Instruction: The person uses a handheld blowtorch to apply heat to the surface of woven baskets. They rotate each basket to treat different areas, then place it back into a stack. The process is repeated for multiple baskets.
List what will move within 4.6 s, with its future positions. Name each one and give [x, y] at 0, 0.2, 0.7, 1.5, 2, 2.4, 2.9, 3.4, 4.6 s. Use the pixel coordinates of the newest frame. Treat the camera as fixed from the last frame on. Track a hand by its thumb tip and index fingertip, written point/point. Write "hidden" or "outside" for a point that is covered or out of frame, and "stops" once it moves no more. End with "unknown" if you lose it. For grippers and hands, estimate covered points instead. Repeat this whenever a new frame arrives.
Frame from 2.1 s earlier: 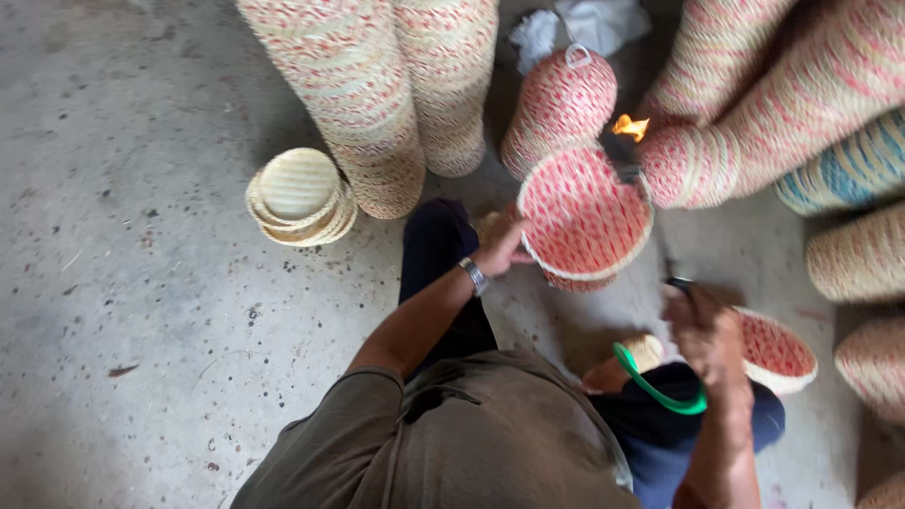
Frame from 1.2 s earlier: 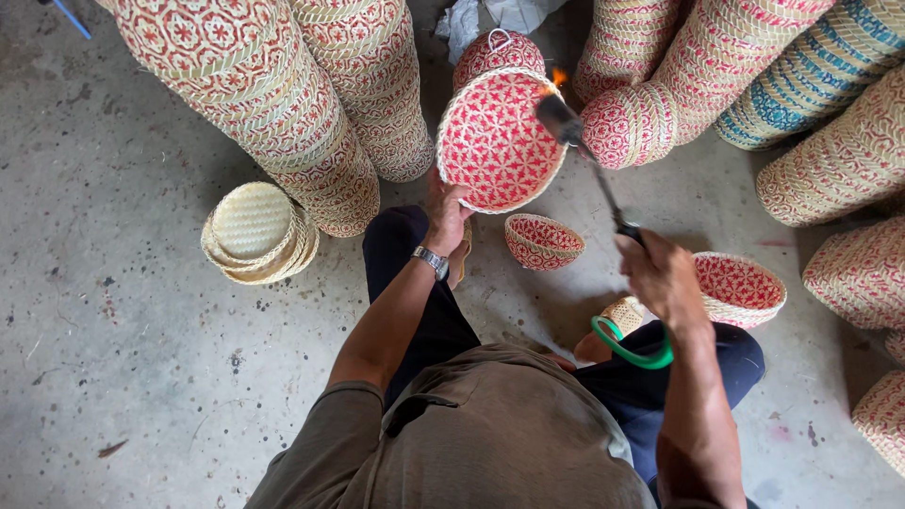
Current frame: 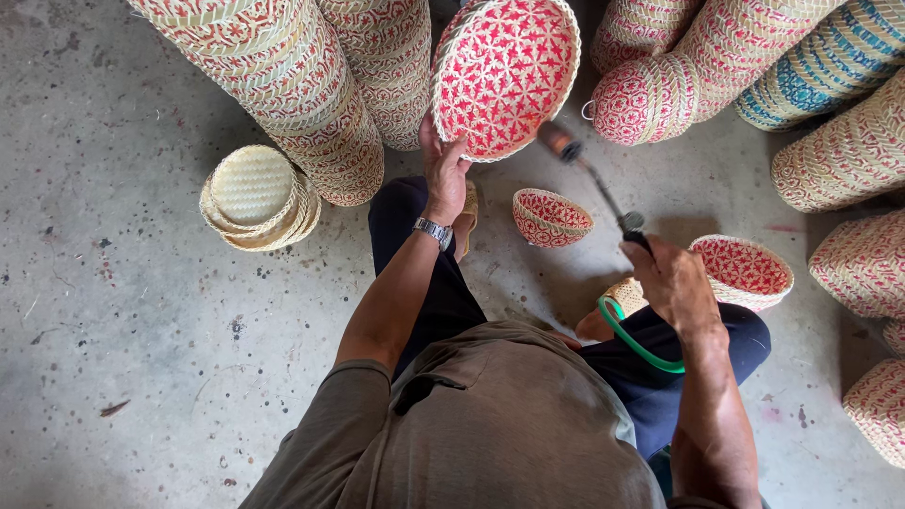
blowtorch with green hose: [608, 198] [588, 186] [610, 211] [645, 181] [650, 184] [627, 191] [632, 174] [627, 185] [682, 160]
red-patterned woven basket with loop: [505, 78] [519, 87] [495, 79] [523, 105] [527, 111] [539, 136] [552, 122] [539, 127] [571, 180]
left hand: [462, 141]/[431, 109] [471, 151]/[442, 119] [451, 136]/[430, 116] [465, 133]/[451, 112] [468, 130]/[458, 106] [480, 141]/[472, 129] [488, 134]/[479, 118] [476, 151]/[480, 148] [552, 254]/[553, 233]
right hand: [626, 249]/[634, 254] [603, 231]/[611, 232] [630, 258]/[633, 269] [656, 225]/[655, 258] [661, 226]/[660, 261] [640, 228]/[643, 258] [633, 225]/[652, 238] [637, 232]/[644, 248] [647, 203]/[649, 217]

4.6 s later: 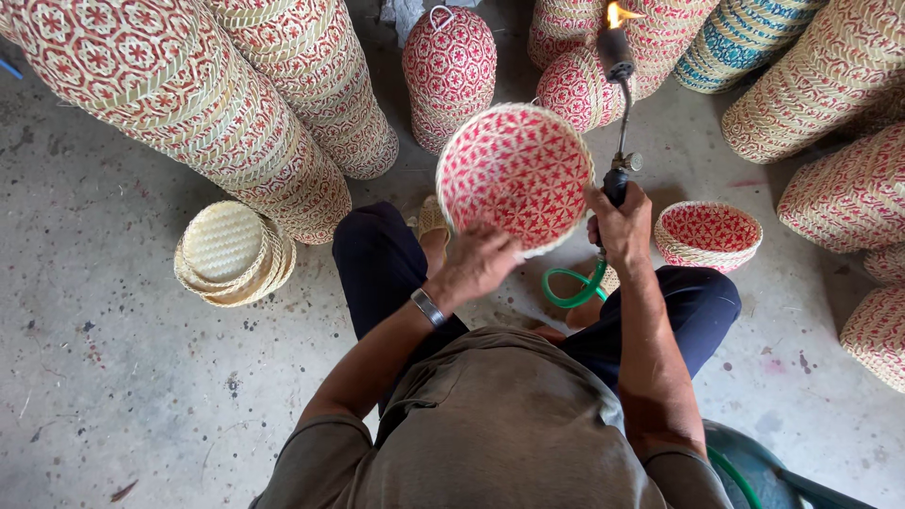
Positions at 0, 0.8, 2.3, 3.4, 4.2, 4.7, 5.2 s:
blowtorch with green hose: [622, 139] [595, 205] [675, 100] [674, 99] [645, 140] [630, 183] [628, 183]
red-patterned woven basket with loop: [515, 180] [427, 104] [453, 28] stops
red-patterned woven basket with loop: [519, 217] [519, 217] [519, 217] [519, 217] [483, 143] [448, 129] [434, 112]
left hand: [518, 251]/[515, 231] [359, 140]/[381, 119] [419, 48]/[389, 58] [531, 225]/[535, 191] [464, 119]/[461, 126] [391, 90]/[389, 120] [355, 85]/[372, 96]
right hand: [598, 186]/[603, 200] [626, 246]/[629, 267] [672, 142]/[657, 153] [662, 142]/[658, 147] [659, 175]/[644, 193] [657, 224]/[655, 254] [658, 227]/[657, 262]

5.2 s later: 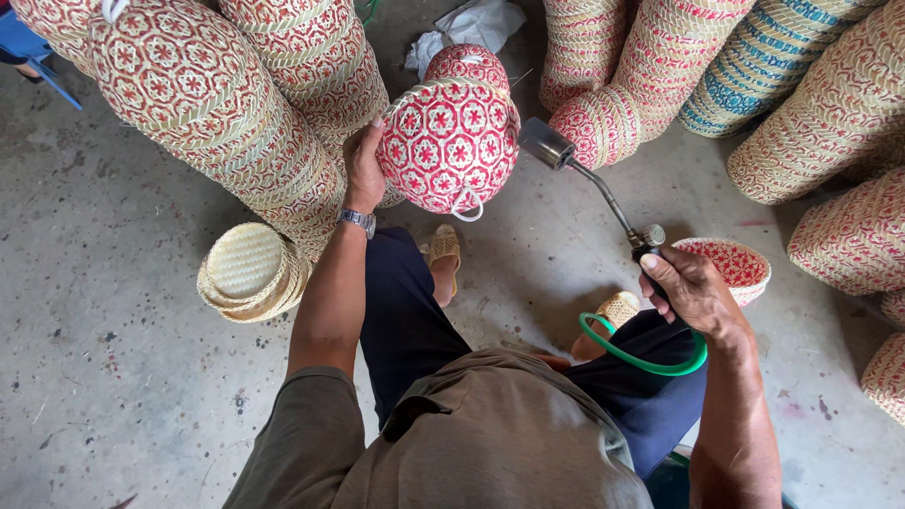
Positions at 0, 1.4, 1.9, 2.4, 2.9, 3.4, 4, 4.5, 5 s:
blowtorch with green hose: [618, 212] [616, 215] [635, 218] [655, 207] [651, 191] [630, 198] [623, 227] [634, 218] [633, 213]
red-patterned woven basket with loop: [447, 146] [463, 110] [494, 93] [515, 106] [518, 132] [527, 134] [506, 126] [490, 114] [483, 112]
left hand: [375, 121]/[389, 130] [387, 132]/[414, 116] [428, 105]/[442, 96] [456, 108]/[463, 126] [474, 126]/[480, 145] [494, 148]/[502, 144] [460, 128]/[465, 119] [428, 114]/[438, 105] [445, 102]/[454, 92]
right hand: [646, 254]/[647, 287] [636, 264]/[635, 293] [657, 261]/[645, 280] [681, 252]/[664, 266] [675, 230]/[664, 252] [654, 234]/[659, 268] [651, 261]/[653, 293] [651, 264]/[651, 295] [655, 253]/[655, 288]

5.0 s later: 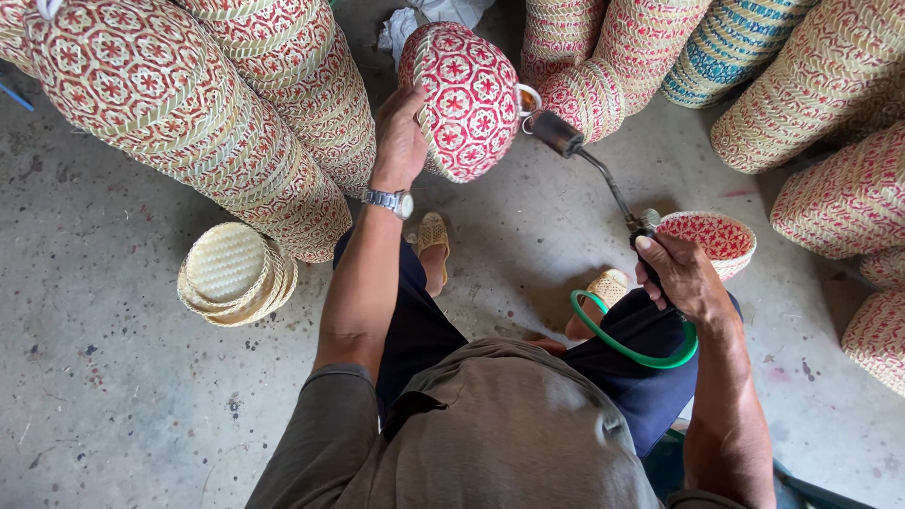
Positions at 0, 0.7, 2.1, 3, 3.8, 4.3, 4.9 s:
blowtorch with green hose: [619, 199] [621, 197] [589, 208] [533, 187] [646, 159] [643, 167] [548, 212]
red-patterned woven basket with loop: [462, 102] [497, 163] [434, 139] [490, 160] [559, 220] [534, 212] [493, 148]
left hand: [423, 93]/[431, 82] [479, 174]/[453, 130] [468, 203]/[476, 186] [507, 230]/[510, 219] [544, 222]/[523, 169] [476, 214]/[477, 214] [460, 207]/[447, 184]
right hand: [642, 239]/[644, 274] [639, 242]/[639, 274] [611, 247]/[617, 278] [564, 231]/[571, 246] [610, 220]/[629, 225] [634, 218]/[632, 235] [562, 273]/[570, 260]

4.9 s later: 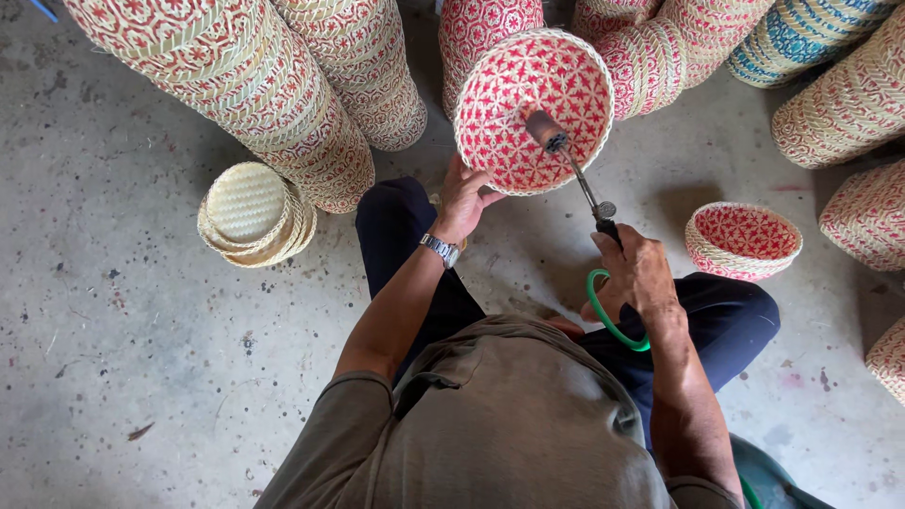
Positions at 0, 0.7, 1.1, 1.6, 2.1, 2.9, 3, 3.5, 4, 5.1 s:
blowtorch with green hose: [585, 188] [594, 201] [601, 200] [579, 166] [641, 199] [658, 180] [659, 178] [638, 186] [619, 196] [645, 183]
red-patterned woven basket with loop: [533, 112] [481, 76] [480, 79] [540, 103] [503, 71] [517, 118] [515, 114] [521, 119] [543, 130] [537, 128]
left hand: [490, 173]/[479, 146] [463, 148]/[435, 126] [462, 148]/[438, 126] [496, 161]/[482, 138] [451, 115]/[446, 102] [462, 112]/[461, 90] [458, 109]/[459, 88] [466, 115]/[466, 101] [482, 133]/[481, 128] [483, 154]/[476, 138]
right hand: [591, 255]/[602, 242] [609, 257]/[615, 256] [624, 250]/[630, 254] [595, 217]/[601, 223] [649, 252]/[647, 279] [668, 228]/[662, 257] [668, 230]/[661, 258] [650, 237]/[647, 261] [632, 248]/[632, 274] [664, 241]/[662, 265]

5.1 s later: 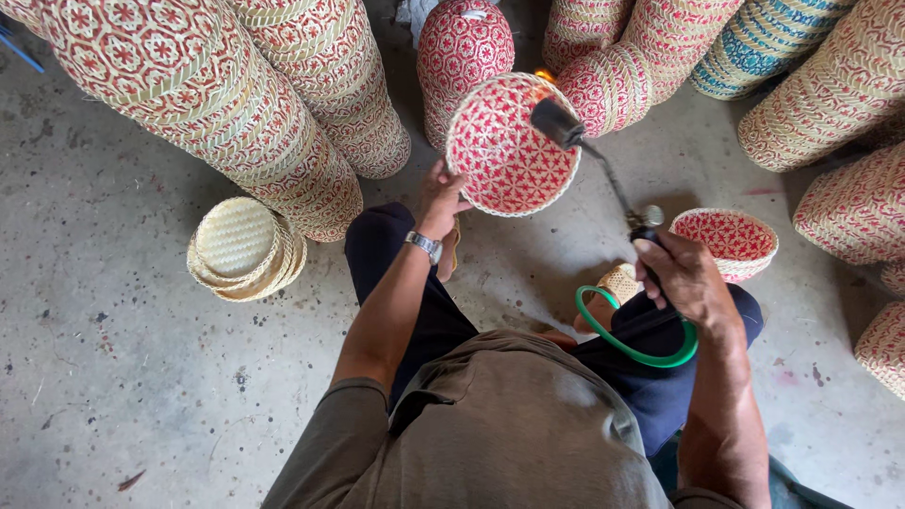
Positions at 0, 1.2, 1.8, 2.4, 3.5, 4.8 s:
blowtorch with green hose: [618, 189] [654, 201] [664, 161] [618, 144] [688, 118] [766, 144]
red-patterned woven basket with loop: [513, 144] [563, 236] [503, 166] [441, 19] [445, 37] [445, 37]
left hand: [463, 172]/[456, 157] [548, 306]/[557, 257] [474, 177]/[468, 166] [417, 23]/[420, 34] [488, 83]/[462, 49] [663, 253]/[661, 243]
right hand: [641, 244]/[641, 267] [619, 251]/[637, 255] [648, 206]/[643, 228] [612, 188]/[614, 208] [654, 165]/[653, 180] [728, 189]/[726, 196]

